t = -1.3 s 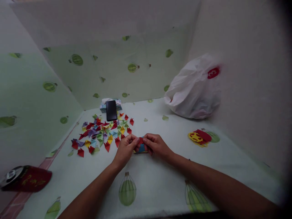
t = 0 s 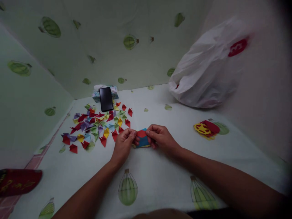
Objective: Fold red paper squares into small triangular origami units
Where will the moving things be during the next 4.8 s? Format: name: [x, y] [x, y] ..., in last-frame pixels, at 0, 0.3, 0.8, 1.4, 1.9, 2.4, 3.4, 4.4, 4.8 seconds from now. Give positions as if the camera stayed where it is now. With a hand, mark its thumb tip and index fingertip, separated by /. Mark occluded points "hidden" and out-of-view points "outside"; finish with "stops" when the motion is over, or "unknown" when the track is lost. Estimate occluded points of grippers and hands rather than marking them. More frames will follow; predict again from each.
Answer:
left hand: [136, 130]/[137, 136] [140, 136]/[143, 132] [142, 135]/[142, 141] [140, 134]/[141, 140] [141, 135]/[142, 139] [142, 135]/[142, 141] [139, 133]/[141, 140] [141, 135]/[142, 140] [141, 135]/[142, 138]

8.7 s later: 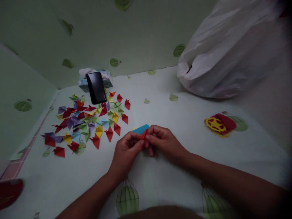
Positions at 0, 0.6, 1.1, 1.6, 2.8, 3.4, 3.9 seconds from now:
red folded origami paper: [144, 136] [144, 140] [143, 142] stops
left hand: [147, 141]/[143, 141] [144, 139]/[141, 139] [144, 139]/[140, 140] [142, 139]/[140, 140] [142, 137]/[142, 143] stops

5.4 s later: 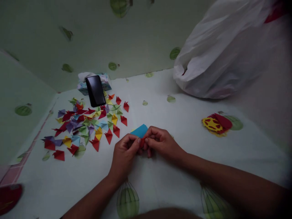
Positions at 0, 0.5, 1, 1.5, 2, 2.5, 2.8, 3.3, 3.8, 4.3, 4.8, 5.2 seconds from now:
left hand: [142, 139]/[141, 145] [137, 135]/[141, 141] [144, 141]/[144, 145] [143, 140]/[143, 145] [142, 140]/[143, 144] [145, 142]/[143, 145] [144, 142]/[142, 145] [143, 144]/[141, 146] [139, 143]/[141, 144] [141, 145]/[142, 149] stops
right hand: [144, 142]/[147, 142] [143, 136]/[148, 139] [143, 136]/[149, 142] [144, 139]/[147, 146] [145, 138]/[149, 146] [146, 136]/[149, 145] [142, 139]/[147, 144] [143, 141]/[147, 144] [145, 139]/[149, 142] [144, 141]/[148, 144] [144, 142]/[147, 144] [142, 145]/[146, 147]

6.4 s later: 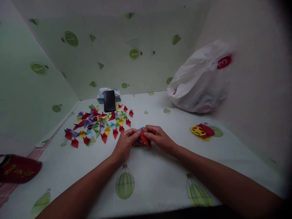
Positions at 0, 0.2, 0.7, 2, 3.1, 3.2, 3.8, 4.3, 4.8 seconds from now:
red folded origami paper: [144, 137] [144, 137] [143, 138] [142, 139] [141, 132] stops
left hand: [142, 131]/[141, 136] [143, 131]/[142, 136] [142, 131]/[141, 136] [139, 129]/[139, 135] [142, 132]/[141, 134] [142, 132]/[140, 134] [142, 133]/[138, 130] [142, 134]/[137, 129] [142, 134]/[137, 131]
right hand: [143, 134]/[147, 139] [143, 134]/[147, 139] [142, 134]/[147, 139] [140, 138]/[143, 141] [142, 131]/[144, 133] [143, 131]/[145, 131] [143, 132]/[147, 132] [142, 134]/[145, 134] [143, 133]/[145, 134]

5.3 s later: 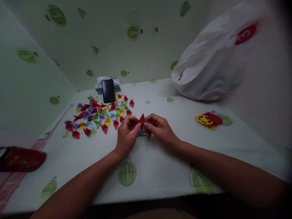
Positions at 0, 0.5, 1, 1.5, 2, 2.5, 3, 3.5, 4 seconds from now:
left hand: [142, 123]/[138, 122] [140, 121]/[140, 122] [142, 122]/[141, 123] [142, 124]/[143, 124] [142, 125]/[140, 122] [144, 125]/[141, 120] [139, 119]/[144, 125] [146, 125]/[145, 127] [144, 124]/[142, 130]
right hand: [143, 124]/[146, 125] [143, 122]/[146, 124] [143, 124]/[146, 126] [144, 123]/[145, 122] [145, 123]/[145, 123] [144, 122]/[145, 123] [146, 120]/[148, 122] stops

